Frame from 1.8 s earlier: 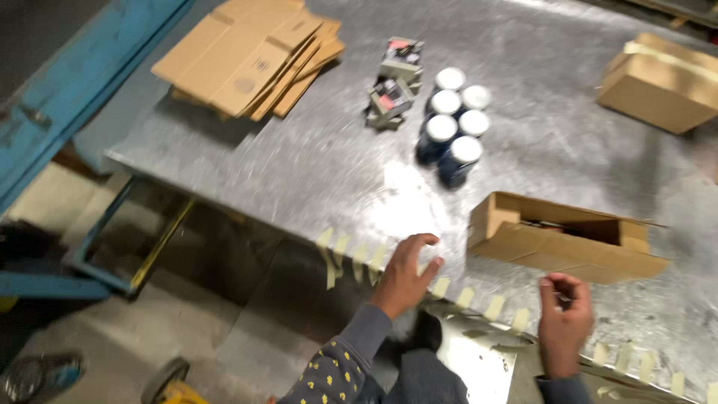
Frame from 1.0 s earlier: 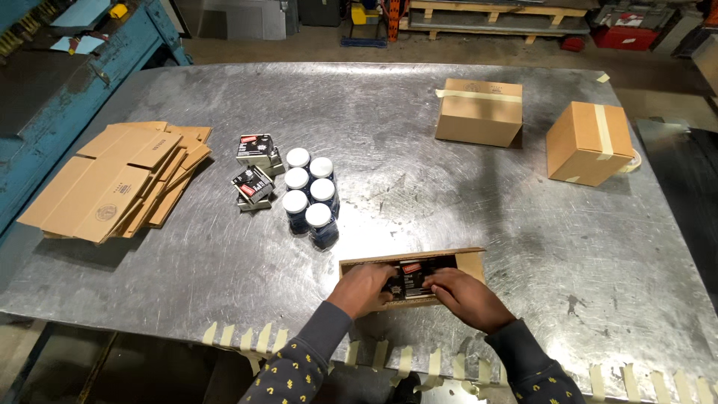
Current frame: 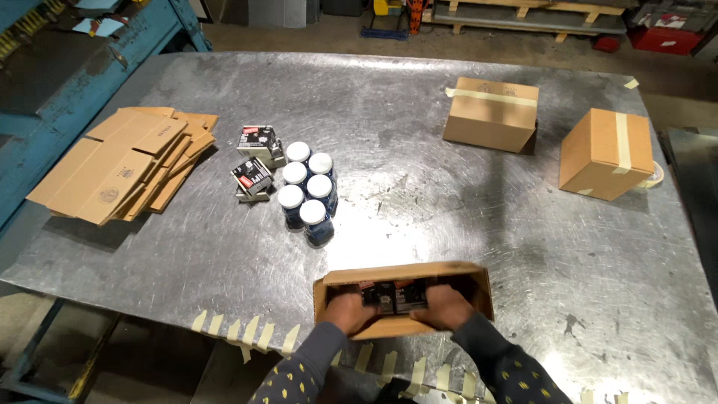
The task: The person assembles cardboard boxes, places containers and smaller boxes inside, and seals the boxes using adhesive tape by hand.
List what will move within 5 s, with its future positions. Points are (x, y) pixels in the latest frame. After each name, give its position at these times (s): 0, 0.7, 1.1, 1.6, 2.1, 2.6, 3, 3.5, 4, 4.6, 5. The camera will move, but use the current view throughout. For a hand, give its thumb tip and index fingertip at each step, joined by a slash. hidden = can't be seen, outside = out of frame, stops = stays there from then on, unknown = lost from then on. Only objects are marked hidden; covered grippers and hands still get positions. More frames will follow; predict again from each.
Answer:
long narrow cardboard box: (402, 300) (406, 295) (412, 279) (421, 279) (421, 279) (421, 279) (421, 279) (421, 279) (425, 288) (418, 295) (416, 287)
small black box with red label: (378, 297) (381, 290) (384, 270) (360, 257) (262, 236) (232, 236) (251, 228) (242, 230) stops
small black box with red label: (413, 295) (419, 289) (428, 272) (428, 273) (330, 229) (235, 231) (251, 217) (238, 214) stops
left hand: (382, 308)/(357, 321) (381, 287)/(363, 292) (382, 273)/(360, 281) (358, 264)/(359, 246) (253, 231)/(251, 218) (230, 228)/(233, 222) (250, 229)/(243, 219) (258, 245)/(263, 237) (342, 297)/(346, 281) (332, 277)/(341, 272) (347, 276)/(344, 261)
right hand: (409, 316)/(423, 310) (415, 295)/(441, 303) (437, 285)/(429, 281) (433, 289)/(439, 263) (359, 230)/(369, 217) (251, 224)/(264, 229) (261, 227)/(276, 226) (276, 262)/(289, 248) (507, 315)/(521, 308) (509, 322)/(509, 297) (483, 312)/(497, 298)

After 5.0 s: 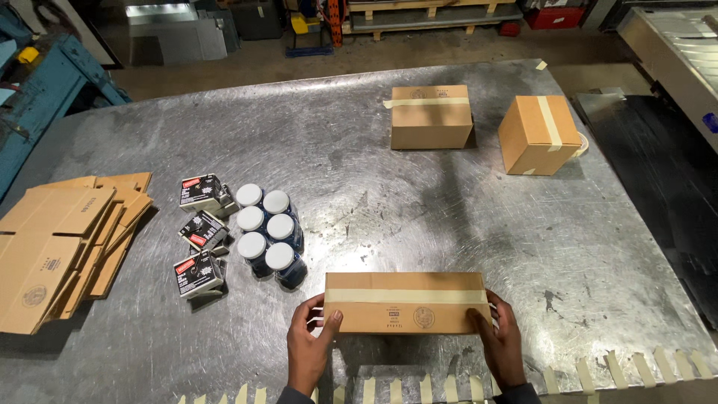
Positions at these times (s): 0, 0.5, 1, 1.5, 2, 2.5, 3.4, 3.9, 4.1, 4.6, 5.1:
long strip of masking tape: (406, 296) (406, 296) (406, 296) (394, 307) (388, 299) (390, 304) (386, 306) (388, 305) (407, 305) (467, 297) (558, 301)
left hand: (335, 312)/(327, 297) (336, 311)/(321, 302) (321, 304)/(324, 299) (325, 308)/(328, 314) (325, 305)/(316, 303) (323, 317)/(324, 317) (334, 331)/(325, 294) (361, 329)/(350, 305) (380, 329)/(368, 299) (381, 339)/(377, 296) (379, 334)/(375, 290)
right hand: (474, 310)/(483, 291) (474, 306)/(484, 293) (475, 301)/(486, 294) (393, 325)/(393, 297) (381, 315)/(372, 290) (362, 324)/(348, 302) (343, 315)/(345, 317) (396, 319)/(390, 317) (429, 312)/(428, 304) (538, 300)/(526, 293) (634, 318)/(619, 307)

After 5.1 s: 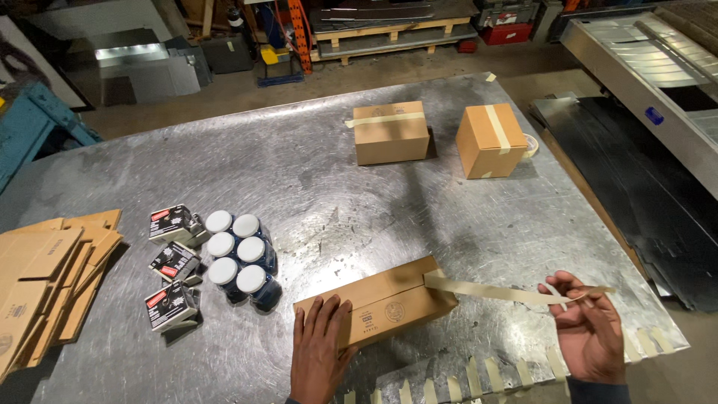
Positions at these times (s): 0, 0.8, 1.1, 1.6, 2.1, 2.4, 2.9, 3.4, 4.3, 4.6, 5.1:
long narrow cardboard box: (378, 305) (376, 295) (401, 279) stops
long strip of masking tape: (510, 294) (594, 327) (375, 383) outside outside outside outside outside outside outside outside
left hand: (355, 348)/(346, 304) (368, 332)/(347, 289) outside/(380, 357) outside outside outside outside outside outside outside outside
right hand: (581, 302)/(568, 294) (584, 349)/(597, 341) (384, 390)/(389, 387) outside outside outside outside outside outside stops

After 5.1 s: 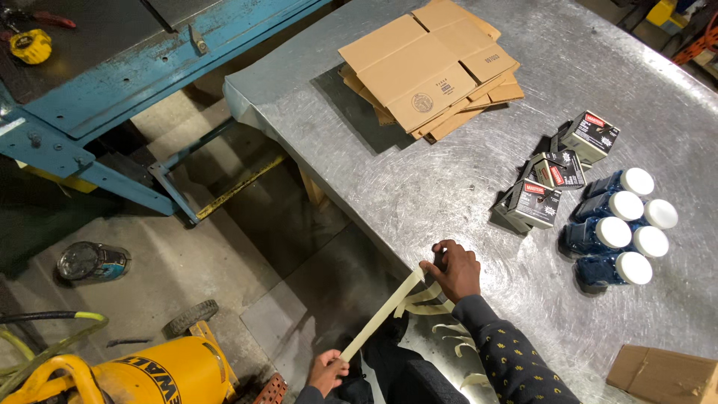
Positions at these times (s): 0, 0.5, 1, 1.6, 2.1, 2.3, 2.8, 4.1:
long narrow cardboard box: (664, 376) (664, 376) (664, 376) (664, 376) (668, 394) (670, 395) outside (609, 368)
long strip of masking tape: (383, 313) (408, 279) (419, 271) stops
left hand: (347, 352)/(345, 354) (308, 370)/(313, 372) (351, 356)/(355, 361) (589, 403)/(585, 393) outside outside outside (566, 364)/(546, 333)
right hand: (422, 261)/(436, 254) (425, 261)/(437, 252) (484, 318)/(485, 309) outside outside outside outside outside

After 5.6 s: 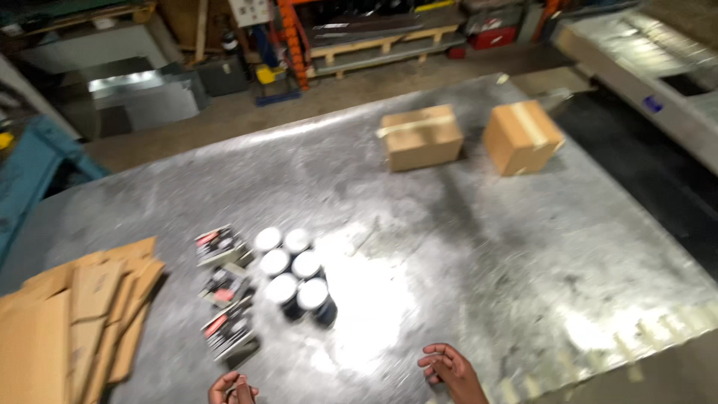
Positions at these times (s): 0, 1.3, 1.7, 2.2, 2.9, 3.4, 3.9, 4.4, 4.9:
wide cardboard box with printed seal: (422, 138) (421, 138) (425, 149) (419, 278) (420, 322) (428, 319) (435, 333) (434, 327) (428, 318)
strip of masking tape: (417, 125) (417, 125) (417, 125) (417, 125) (421, 317) (445, 331) (524, 371) (608, 389) outside
left hand: (238, 375)/(235, 374) (407, 156)/(396, 150) (404, 160)/(394, 156) (382, 284)/(371, 280) (368, 332)/(371, 337) (452, 379)/(447, 371) outside/(472, 364) outside/(491, 403) outside
right hand: (435, 354)/(426, 349) (457, 147)/(464, 139) (460, 159)/(464, 153) unknown

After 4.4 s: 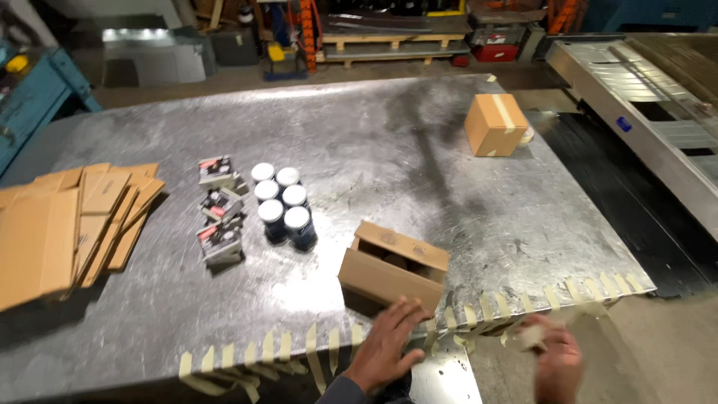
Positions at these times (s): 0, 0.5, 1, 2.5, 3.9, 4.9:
wide cardboard box with printed seal: (394, 269) (390, 264) (390, 264) (390, 264) (405, 272) (407, 295)
strip of masking tape: (531, 336) (288, 365) outside (139, 383) hidden hidden
left hand: (426, 351)/(427, 314) (313, 393)/(317, 403) outside (196, 399)/(171, 381) (405, 263)/(399, 266) (383, 298)/(419, 278)
right hand: (553, 327)/(532, 335) (300, 358)/(303, 362) (202, 367)/(206, 365) (165, 356)/(168, 348) (415, 262)/(403, 260) (436, 306)/(427, 285)

